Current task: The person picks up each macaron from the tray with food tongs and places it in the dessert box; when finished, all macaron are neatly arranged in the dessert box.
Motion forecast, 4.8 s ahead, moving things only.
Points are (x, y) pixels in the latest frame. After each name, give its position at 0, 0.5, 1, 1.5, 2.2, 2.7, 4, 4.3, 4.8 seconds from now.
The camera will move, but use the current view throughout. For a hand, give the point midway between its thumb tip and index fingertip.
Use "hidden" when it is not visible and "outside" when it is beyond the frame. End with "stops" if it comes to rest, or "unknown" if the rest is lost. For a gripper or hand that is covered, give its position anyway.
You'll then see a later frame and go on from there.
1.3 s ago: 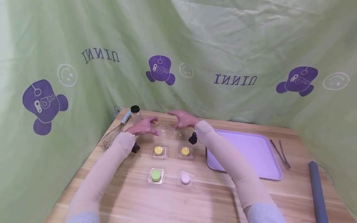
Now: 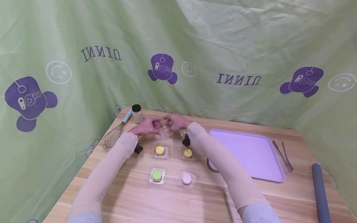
clear plastic dome lid: (164, 128) (167, 120) (175, 120) (175, 121) (165, 137) (164, 162) (157, 174) stops
left hand: (161, 128) (162, 118) (167, 111) (174, 118) (165, 136) (163, 164) (155, 175) stops
right hand: (166, 126) (169, 118) (180, 111) (180, 117) (178, 135) (167, 165) (162, 175) stops

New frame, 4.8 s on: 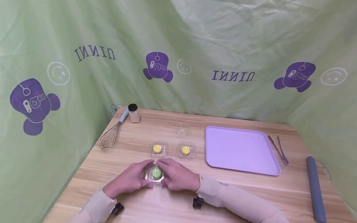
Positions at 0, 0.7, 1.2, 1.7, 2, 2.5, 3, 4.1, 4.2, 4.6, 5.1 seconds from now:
clear plastic dome lid: (182, 131) (182, 131) (182, 131) (182, 131) (182, 131) (182, 131) (182, 131) (184, 131) (184, 131) (185, 129) (187, 121)
left hand: (153, 174) (153, 175) (153, 173) (148, 165) (146, 141) (162, 108) (174, 118) (180, 130) (180, 130) (181, 128) (182, 116)
right hand: (159, 173) (159, 174) (158, 172) (160, 165) (166, 147) (187, 107) (195, 116) (188, 130) (188, 130) (188, 128) (191, 118)

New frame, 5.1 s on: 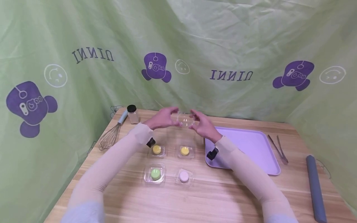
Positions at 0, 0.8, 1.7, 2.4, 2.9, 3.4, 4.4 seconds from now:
clear plastic dome lid: (185, 121) (179, 126) (179, 133) (183, 158) (183, 169) (182, 174) (183, 174)
left hand: (180, 116) (178, 124) (178, 131) (183, 158) (183, 170) (180, 175) (179, 180)
right hand: (189, 119) (188, 126) (196, 123) (188, 159) (188, 172) (187, 178) (186, 176)

